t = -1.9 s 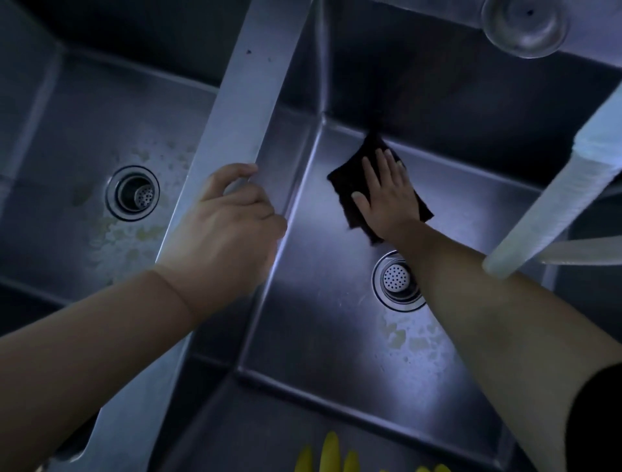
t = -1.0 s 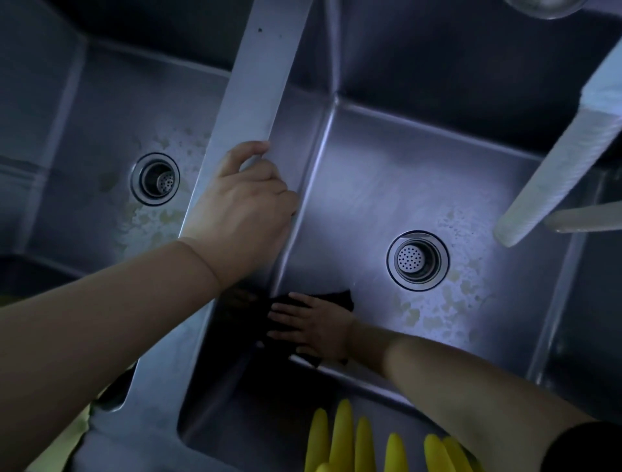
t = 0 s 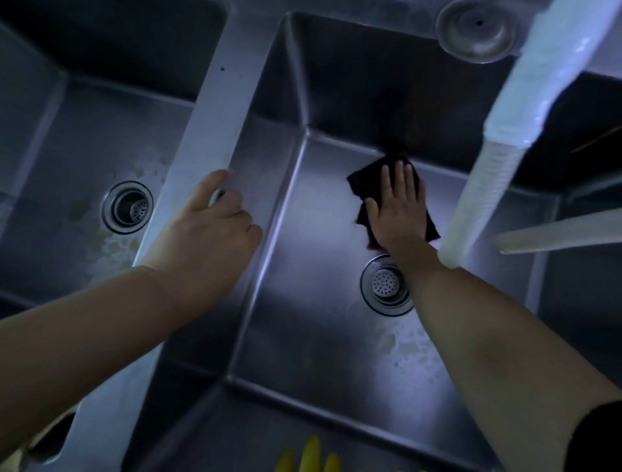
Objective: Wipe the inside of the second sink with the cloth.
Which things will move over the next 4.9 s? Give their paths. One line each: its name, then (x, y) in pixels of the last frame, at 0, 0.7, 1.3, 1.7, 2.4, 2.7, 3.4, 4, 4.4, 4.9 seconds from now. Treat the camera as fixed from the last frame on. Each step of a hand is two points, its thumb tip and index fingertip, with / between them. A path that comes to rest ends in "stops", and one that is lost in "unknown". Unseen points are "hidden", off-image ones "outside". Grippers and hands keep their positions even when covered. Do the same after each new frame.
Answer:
dark brown cleaning cloth: (391, 200) (462, 269) (359, 297) (434, 305) (361, 339) (375, 391) (425, 341) (474, 389) (492, 326) (517, 224)
left hand: (222, 237)/(229, 242) (308, 313)/(325, 272) (309, 311)/(320, 277) (306, 314)/(320, 282) (311, 312)/(330, 274) (311, 315)/(331, 276) (311, 321)/(330, 278) (315, 319)/(333, 277) (314, 321)/(332, 276) (281, 345)/(307, 295)
right hand: (378, 201)/(396, 170) (440, 249)/(478, 234) (347, 316)/(350, 280) (417, 324)/(429, 286) (340, 377)/(343, 326) (368, 418)/(348, 381) (391, 310)/(442, 338) (460, 349)/(503, 397) (465, 295)/(514, 297) (491, 218)/(520, 193)

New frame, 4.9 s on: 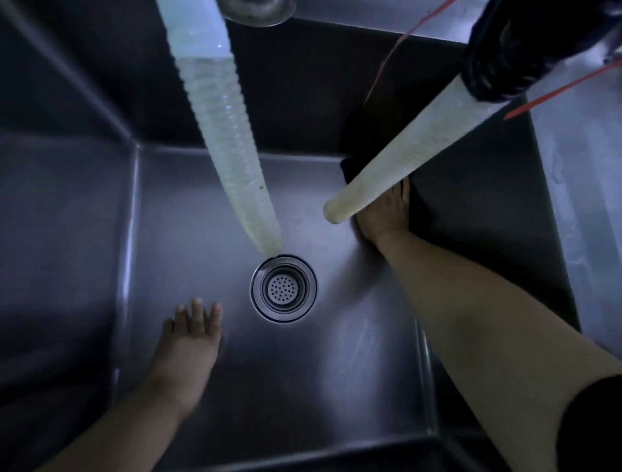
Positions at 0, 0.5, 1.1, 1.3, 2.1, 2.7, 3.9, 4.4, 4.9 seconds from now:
dark brown cleaning cloth: (379, 190) (392, 314) (399, 198) (381, 193) (236, 208) (297, 185) (344, 263) (250, 331) (192, 201)
left hand: (164, 411)/(189, 333) (199, 339)/(211, 296) (193, 336)/(210, 296) (193, 341)/(210, 296) (190, 337)/(208, 291) (186, 331)/(208, 293) (188, 354)/(203, 298) (91, 371)/(106, 317) (4, 319)/(2, 327)
right hand: (356, 190)/(373, 161) (371, 330)/(384, 295) (382, 210)/(393, 177) (364, 200)/(382, 172) (230, 226)/(214, 192) (254, 170)/(296, 158) (320, 287)/(318, 250) (242, 370)/(213, 339) (157, 220)/(153, 181)

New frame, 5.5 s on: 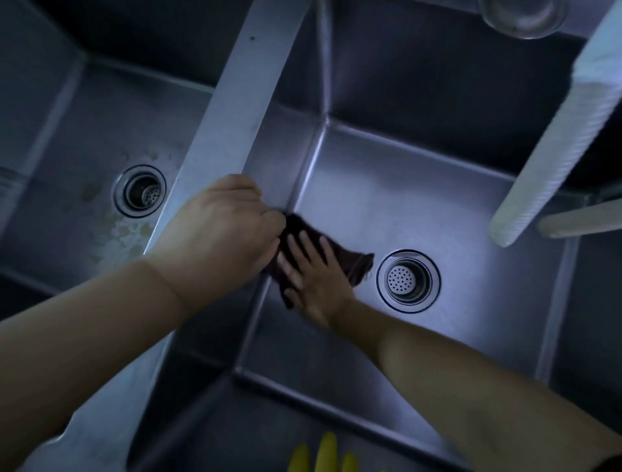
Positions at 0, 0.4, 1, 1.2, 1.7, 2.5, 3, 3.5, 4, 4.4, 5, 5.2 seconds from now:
dark brown cleaning cloth: (313, 263) (348, 345) (303, 277) (291, 338) (410, 392) (422, 305) (424, 304) (429, 301) (432, 301) (435, 303) (434, 321) (456, 327)
left hand: (264, 223)/(255, 236) (260, 219)/(253, 237) (258, 224)/(251, 236) (255, 222)/(248, 234) (272, 237)/(246, 238) (281, 244)/(251, 237) (282, 269)/(279, 262) (376, 303)/(402, 271) (375, 301)/(400, 266) (376, 299)/(401, 266) (374, 300)/(401, 267) (371, 302)/(403, 261)
right hand: (290, 297)/(282, 262) (349, 371)/(321, 348) (282, 315)/(274, 274) (281, 372)/(259, 344) (397, 429)/(368, 395) (386, 303)/(399, 285) (392, 297)/(399, 296) (391, 299)/(397, 274) (394, 290)/(398, 287) (393, 294)/(396, 273) (405, 334)/(409, 299) (429, 338)/(437, 299)

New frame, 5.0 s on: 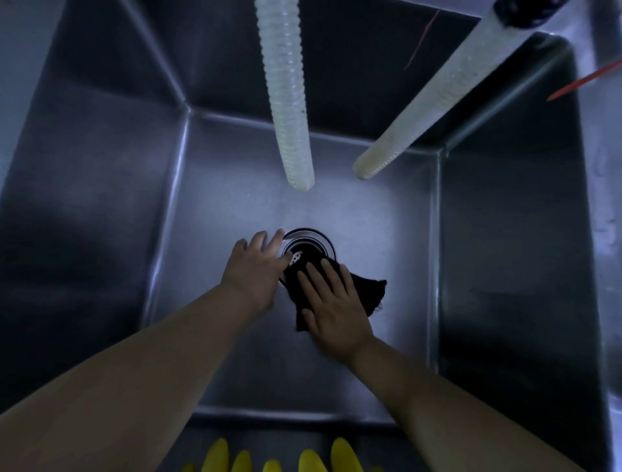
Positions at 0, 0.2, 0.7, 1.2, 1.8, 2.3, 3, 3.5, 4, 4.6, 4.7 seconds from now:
dark brown cleaning cloth: (332, 291) (353, 292) (317, 165) (225, 142) (402, 190) (357, 273) (352, 307) (243, 230) (228, 259) (361, 297) (388, 272)
left hand: (272, 286)/(293, 246) (270, 289)/(294, 240) (249, 297)/(244, 232) (244, 295)/(244, 233) (247, 300)/(246, 233) (248, 301)/(248, 234) (222, 290)/(223, 234) (165, 296)/(163, 251) (148, 311)/(149, 266) (214, 314)/(211, 292) (215, 317)/(212, 293)
right hand: (308, 311)/(307, 276) (331, 309)/(333, 270) (297, 179)/(308, 147) (208, 166)/(201, 131) (377, 203)/(392, 174) (340, 299)/(332, 260) (322, 335)/(326, 289) (229, 266)/(213, 228) (216, 306)/(196, 266) (352, 323)/(338, 286) (366, 297)/(366, 256)

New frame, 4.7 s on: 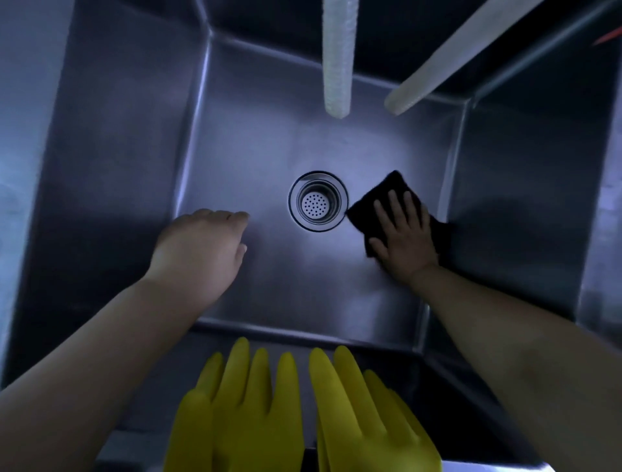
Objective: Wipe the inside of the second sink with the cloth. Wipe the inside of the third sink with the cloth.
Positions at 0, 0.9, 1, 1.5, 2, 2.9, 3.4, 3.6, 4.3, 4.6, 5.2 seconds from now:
dark brown cleaning cloth: (397, 220) (384, 277) (364, 262) (45, 391) hidden hidden hidden outside outside outside outside
left hand: (239, 240)/(236, 220) (182, 292)/(187, 260) (169, 318)/(176, 288) outside unknown
right hand: (373, 241)/(377, 203) (375, 280)/(348, 255) (362, 266)/(344, 240) (54, 421)/(45, 379) unknown

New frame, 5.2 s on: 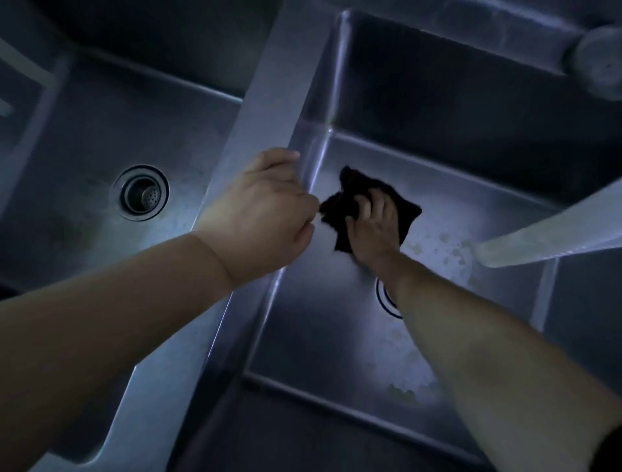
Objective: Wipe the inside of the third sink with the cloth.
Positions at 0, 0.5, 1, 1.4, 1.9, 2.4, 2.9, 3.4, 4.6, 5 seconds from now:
dark brown cleaning cloth: (367, 211) (322, 299) (315, 292) (348, 173) (392, 191) (339, 305) (441, 341) (436, 241) (344, 178) (425, 192)
left hand: (305, 214)/(291, 223) (301, 209)/(285, 223) (302, 208)/(289, 223) (306, 208)/(291, 222) (305, 210)/(290, 226) (302, 230)/(285, 235) (331, 321)/(341, 304) (340, 333)/(357, 283) (342, 318)/(351, 277) (340, 318)/(352, 279)
right hand: (350, 217)/(360, 197) (304, 327)/(296, 291) (302, 305)/(290, 272) (327, 182)/(330, 150) (373, 197)/(381, 166) (318, 330)/(320, 283) (415, 345)/(423, 302) (407, 238)/(433, 211) (319, 197)/(319, 163) (403, 212)/(404, 179)

